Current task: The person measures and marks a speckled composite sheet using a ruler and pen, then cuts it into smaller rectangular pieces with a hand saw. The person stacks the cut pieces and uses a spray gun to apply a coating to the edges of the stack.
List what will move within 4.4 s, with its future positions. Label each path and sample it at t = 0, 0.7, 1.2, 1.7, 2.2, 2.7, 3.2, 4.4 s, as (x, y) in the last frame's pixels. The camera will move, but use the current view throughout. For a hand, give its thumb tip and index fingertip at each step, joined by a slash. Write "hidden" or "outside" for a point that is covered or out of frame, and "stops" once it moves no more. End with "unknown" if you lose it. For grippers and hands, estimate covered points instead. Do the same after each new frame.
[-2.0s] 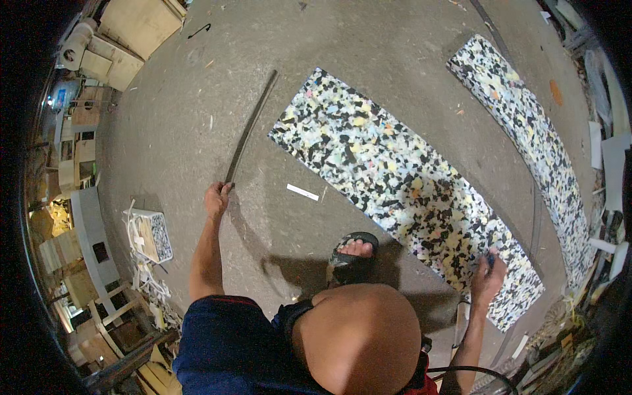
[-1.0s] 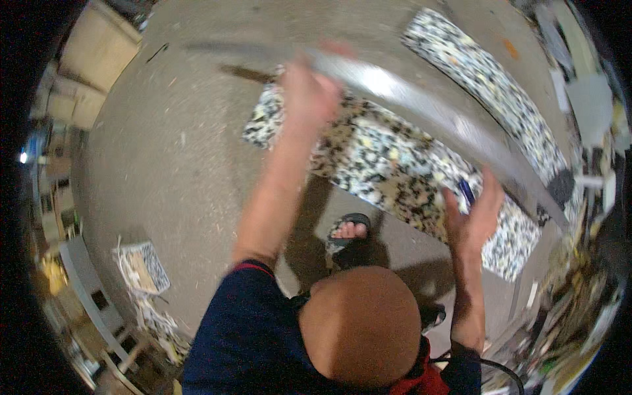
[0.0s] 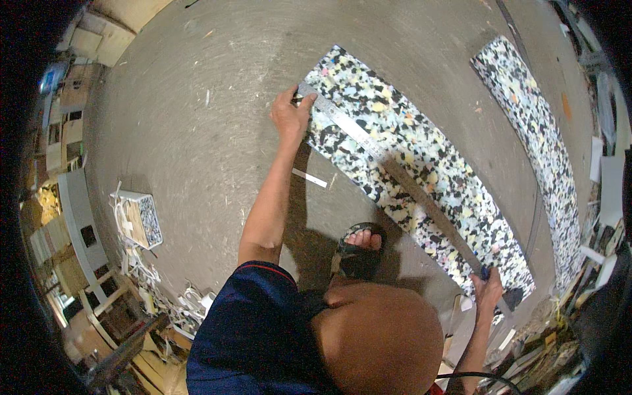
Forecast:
long steel ruler with black taped end: (400, 175) (461, 204) (477, 217) (477, 217) (477, 217) (467, 206) (450, 194) (469, 201)
blue marker pen: (485, 274) (497, 253) (471, 259) (485, 258) (532, 253) (485, 240) (476, 247) (506, 220)
blue pen cap: hidden (496, 249) (483, 244) (447, 241) (451, 240) (430, 171) (421, 172) (434, 165)
left hand: (313, 97)/(294, 87) (324, 75)/(306, 67) (458, 254)/(468, 240) (446, 245)/(445, 241) (447, 251)/(449, 239) (428, 175)/(433, 166) (414, 171)/(424, 159) (436, 170)/(439, 162)
right hand: (473, 277)/(488, 270) (495, 254)/(504, 250) (471, 255)/(464, 254) (486, 263)/(482, 250) (536, 244)/(529, 239) (480, 234)/(494, 223) (477, 238)/(487, 226) (496, 214)/(498, 210)

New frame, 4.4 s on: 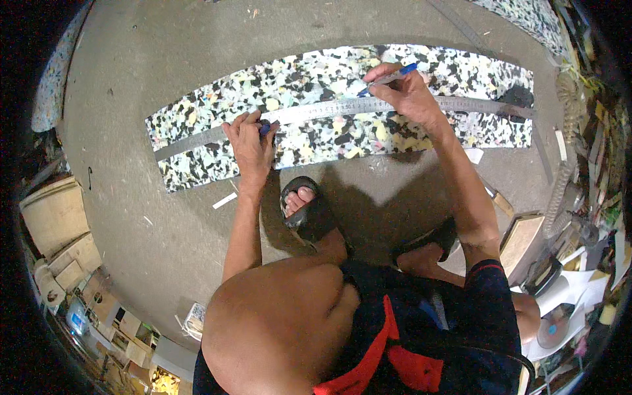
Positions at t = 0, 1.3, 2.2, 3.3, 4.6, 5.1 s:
long steel ruler with black taped end: (341, 107) (334, 109) (335, 109) (335, 110) (311, 155) (427, 38)
blue marker pen: (389, 79) (385, 84) (394, 108) (387, 120) (402, 166) (432, 48)
blue pen cap: (264, 128) (265, 131) (265, 132) (264, 130) (253, 174) (255, 67)
left hand: (275, 127)/(261, 123) (274, 129)/(261, 126) (274, 129)/(261, 126) (272, 129)/(261, 116) (262, 178)/(245, 177) (274, 93)/(246, 75)
right hand: (369, 89)/(365, 84) (363, 91)/(363, 87) (372, 112)/(371, 105) (368, 123)/(366, 118) (391, 152)/(388, 131) (412, 33)/(416, 5)

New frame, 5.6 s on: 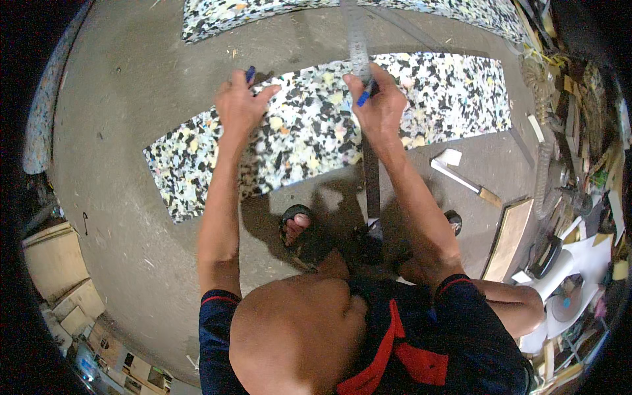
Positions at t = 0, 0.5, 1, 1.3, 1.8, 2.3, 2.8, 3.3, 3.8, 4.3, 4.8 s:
long steel ruler with black taped end: (362, 79) (352, 119) (340, 105) (343, 108) (346, 107) (344, 109) (340, 104) (341, 106) (342, 114) (340, 98) (341, 96)
blue marker pen: (367, 92) (364, 188) (355, 194) (357, 195) (359, 195) (389, 171) (361, 83) (358, 82) (383, 187) (355, 53) (390, 140)
blue pen cap: (249, 74) (321, 79) (308, 50) (315, 55) (319, 56) (318, 60) (317, 65) (316, 62) (318, 64) (317, 61) (318, 58)
left hand: (274, 91)/(244, 86) (341, 100)/(316, 61) (328, 68)/(312, 59) (334, 73)/(319, 64) (335, 75)/(319, 67) (332, 78)/(316, 71) (331, 82)/(317, 74) (330, 79)/(315, 72) (331, 81)/(316, 74) (330, 79)/(313, 70) (329, 73)/(314, 65)
right hand: (342, 78)/(360, 67) (361, 200)/(360, 174) (355, 206)/(348, 183) (359, 208)/(352, 186) (361, 208)/(353, 184) (377, 166)/(378, 143) (357, 86)/(355, 71) (354, 85)/(351, 68) (379, 188)/(374, 171) (348, 63)/(355, 70) (372, 136)/(371, 122)

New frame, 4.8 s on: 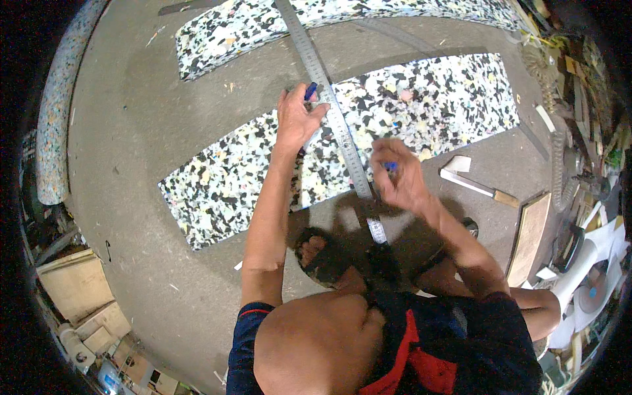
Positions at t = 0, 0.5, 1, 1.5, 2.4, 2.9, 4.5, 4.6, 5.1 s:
long steel ruler with black taped end: (339, 126) (389, 90) (436, 106) (454, 90) (481, 95) (482, 97) (487, 114) (483, 111) (494, 91)
blue marker pen: (390, 167) (398, 115) (528, 156) (528, 140) (526, 114) (524, 112) hidden hidden (546, 83)
blue pen cap: (310, 91) (293, 81) (269, 112) (330, 111) (416, 118) (422, 126) hidden hidden (442, 116)
left hand: (323, 105)/(307, 99) (307, 90)/(287, 87) (289, 106)/(267, 105) (384, 97)/(383, 87) (410, 124)/(413, 113) (414, 132)/(419, 121) (442, 139)/(442, 134) (436, 137)/(435, 133) (442, 113)/(441, 107)
right hand: (372, 165)/(369, 151) (395, 126)/(408, 92) (531, 157)/(530, 138) (521, 121)/(527, 125) (522, 102)/(522, 95) (519, 99)/(518, 92) (534, 108)/(531, 109) (532, 106)/(526, 106) (547, 77)/(538, 81)

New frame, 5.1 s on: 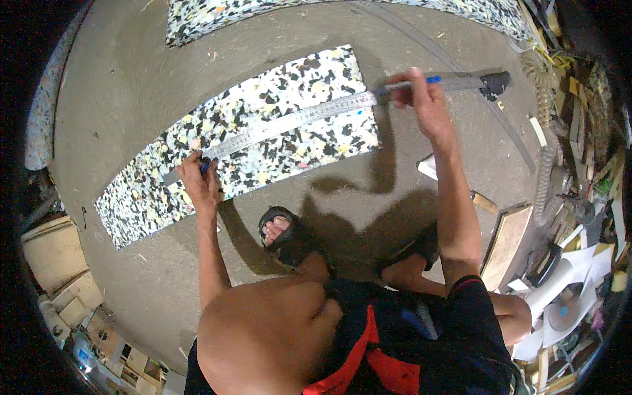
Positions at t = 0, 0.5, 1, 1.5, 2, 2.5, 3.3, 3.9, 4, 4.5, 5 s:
long steel ruler with black taped end: (341, 106) (335, 106) (338, 112) (337, 108) (344, 105) (345, 22) (362, 14) stops
blue marker pen: (410, 84) (403, 70) (399, 69) (399, 64) (403, 77) (441, 34) (370, 102) (412, 115) (357, 134) (177, 210) (199, 205)
blue pen cap: (205, 167) (204, 163) (203, 165) (201, 161) (202, 160) (164, 125) (175, 112) (137, 134) (133, 134) (176, 204) (185, 212)
speckled foam sheet: (242, 138) (242, 138) (242, 138) (242, 138) (242, 138) (242, 138) (232, 136) (218, 145) (203, 156) (139, 210) (139, 210)
left hand: (212, 162)/(201, 159) (211, 160)/(201, 154) (211, 160)/(201, 158) (208, 156)/(197, 150) (209, 158)/(199, 156) (184, 121)/(162, 114) (195, 119)/(172, 115) (160, 126)/(147, 134) (159, 127)/(148, 133) (189, 204)/(189, 192) (202, 210)/(205, 199)
right hand: (409, 74)/(394, 84) (381, 78)/(382, 78) (378, 77)/(379, 77) (377, 75)/(378, 74) (395, 88)/(388, 68) (437, 42)/(433, 25) (368, 100)/(371, 87) (395, 106)/(397, 94) (347, 124)/(351, 112) (192, 192)/(195, 189) (200, 196)/(202, 197)

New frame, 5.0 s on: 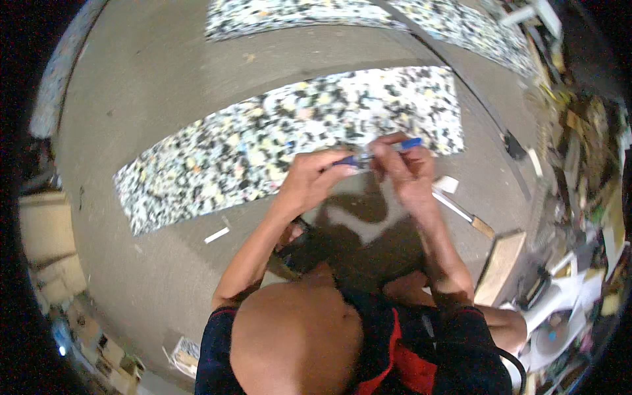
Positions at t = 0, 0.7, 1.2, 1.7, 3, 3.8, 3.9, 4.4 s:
blue marker pen: (383, 151) (377, 230) (377, 230) (377, 230) (377, 230) (377, 230) (377, 230) hidden
blue pen cap: (343, 162) (360, 229) (360, 229) (360, 229) hidden hidden hidden hidden
speckled foam sheet: (286, 138) (252, 153) (214, 105) (257, 139) (214, 160) stops
long knife with wooden handle: (464, 214) (472, 218) (505, 257) (479, 150) (306, 167) (311, 171) (312, 168) (306, 164)
left hand: (344, 170)/(344, 160) (215, 130)/(202, 128) (185, 109)/(184, 121) (214, 148)/(207, 157) (202, 120)/(201, 132) (208, 118)/(204, 128) stops
right hand: (377, 144)/(370, 148) (479, 241)/(485, 227) (502, 283)/(509, 269) (403, 134)/(407, 136) (274, 245)/(269, 201) (281, 242)/(287, 202) (283, 240)/(286, 203) (282, 239)/(271, 203)

